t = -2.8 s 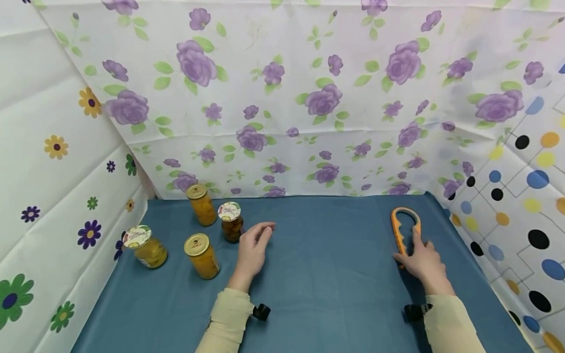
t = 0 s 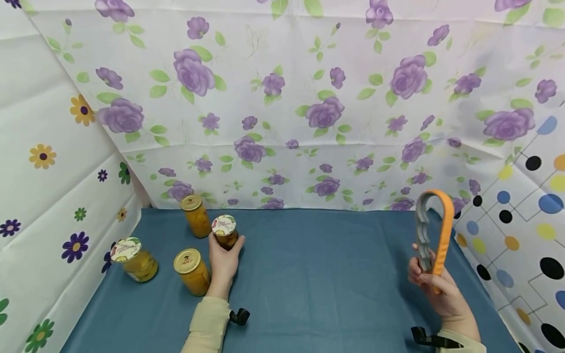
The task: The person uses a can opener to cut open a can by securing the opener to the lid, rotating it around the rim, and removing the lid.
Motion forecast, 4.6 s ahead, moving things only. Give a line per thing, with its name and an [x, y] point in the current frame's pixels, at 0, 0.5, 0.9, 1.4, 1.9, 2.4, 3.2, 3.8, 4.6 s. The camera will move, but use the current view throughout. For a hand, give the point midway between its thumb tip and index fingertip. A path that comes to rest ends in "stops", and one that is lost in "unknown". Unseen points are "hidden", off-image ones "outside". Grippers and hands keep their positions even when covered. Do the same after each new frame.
orange and gray jar opener: [433, 233] [471, 233] [413, 223] [309, 230] [298, 238] [296, 241] [300, 246] [307, 252] [312, 256]
small glass jar of dark brown preserves: [227, 237] [231, 238] [250, 238] [290, 256] [294, 259] [292, 262] [295, 267] [299, 270] [305, 274]
small white patterned lid: [223, 225] [229, 226] [249, 225] [293, 243] [300, 241] [302, 245] [305, 250] [309, 254] [314, 257]
left hand: [229, 229] [234, 229] [254, 229] [295, 245] [300, 247] [301, 250] [305, 256] [309, 260] [315, 266]
right hand: [408, 257] [424, 241] [392, 242] [327, 236] [308, 244] [308, 242] [311, 243] [316, 265] [321, 269]

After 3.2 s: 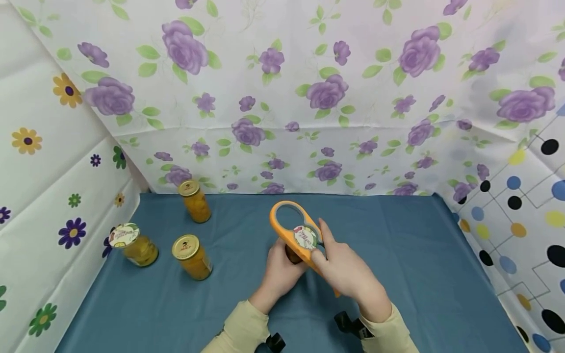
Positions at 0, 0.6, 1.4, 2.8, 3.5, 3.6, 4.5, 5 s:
orange and gray jar opener: [299, 234] [306, 241] [311, 245] [319, 256] [352, 235] [356, 234] [389, 225] [389, 226]
small glass jar of dark brown preserves: [295, 254] [303, 258] [309, 262] [321, 275] [326, 259] [330, 257] [358, 225] [358, 228]
small white patterned lid: [305, 237] [309, 241] [314, 246] [321, 256] [354, 235] [358, 235] [391, 225] [391, 226]
left hand: [305, 243] [308, 248] [315, 253] [322, 264] [322, 260] [323, 260] [344, 225] [345, 228]
right hand: [311, 231] [316, 253] [321, 257] [335, 263] [363, 248] [367, 248] [395, 239] [396, 240]

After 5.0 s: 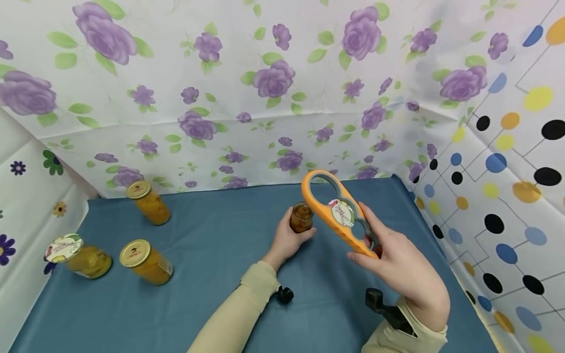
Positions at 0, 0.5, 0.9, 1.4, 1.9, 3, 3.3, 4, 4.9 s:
orange and gray jar opener: [340, 213] [337, 213] [334, 213] [329, 215] [321, 218] [286, 232] [285, 234] [283, 236] [280, 243]
small white patterned lid: [342, 213] [339, 213] [336, 214] [331, 216] [323, 219] [289, 233] [288, 235] [287, 238] [284, 245]
left hand: [307, 217] [306, 217] [305, 216] [303, 216] [293, 218] [276, 220] [281, 222] [281, 224] [279, 232]
right hand: [347, 226] [345, 226] [341, 226] [338, 228] [331, 231] [301, 241] stops

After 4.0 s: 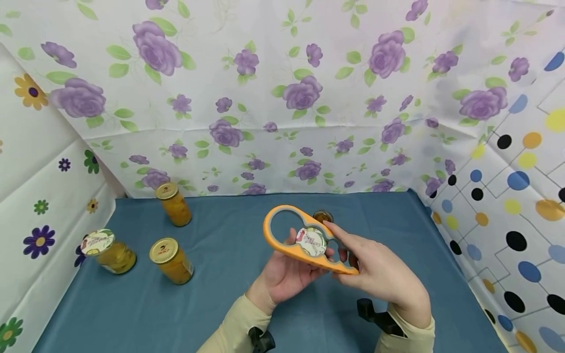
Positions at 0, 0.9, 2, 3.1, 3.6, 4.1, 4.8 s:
orange and gray jar opener: [307, 240] [304, 247] [312, 247] [338, 221] [348, 217] [350, 220] [352, 231]
small white patterned lid: [311, 242] [309, 249] [314, 250] [319, 247] [320, 254] [319, 256] [322, 263]
left hand: [305, 229] [304, 236] [311, 239] [319, 245] [321, 251] [319, 253] [319, 260]
right hand: [326, 246] [326, 249] [335, 247] [352, 238] [361, 235] [363, 238] [366, 245]

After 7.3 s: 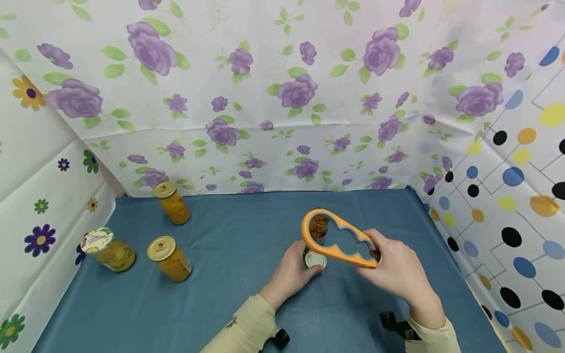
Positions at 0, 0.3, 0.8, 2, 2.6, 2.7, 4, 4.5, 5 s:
orange and gray jar opener: [338, 238] [338, 239] [335, 241] [320, 230] [317, 231] [318, 231] [314, 236] stops
jar of orange fruit with gold lid: [169, 259] [169, 259] [169, 259] [169, 259] [170, 259] [171, 258] [170, 258] [174, 256] [200, 252]
left hand: [316, 255] [307, 250] [270, 239] [172, 235] [188, 252] [189, 252] [188, 250] [194, 249] [214, 245]
right hand: [355, 251] [354, 251] [352, 252] [333, 242] [331, 244] [333, 243] [330, 246] stops

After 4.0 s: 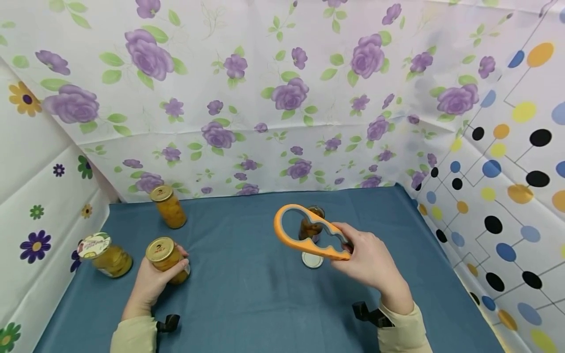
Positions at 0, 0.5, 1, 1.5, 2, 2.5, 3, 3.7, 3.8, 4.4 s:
orange and gray jar opener: [311, 232] [311, 233] [309, 233] [290, 231] [274, 232] [275, 235] [276, 238] [279, 241] [280, 242] [280, 248]
jar of orange fruit with gold lid: [168, 260] [173, 258] [199, 253] [241, 243] [267, 245] [278, 249] [279, 251] [281, 254] [281, 254] [282, 260]
left hand: [186, 252] [192, 251] [212, 246] [250, 235] [275, 239] [286, 243] [286, 245] [290, 251] [291, 252] [291, 257]
right hand: [326, 241] [326, 241] [323, 241] [306, 238] [292, 237] [285, 240] [290, 247] [291, 262] [292, 263] [294, 269]

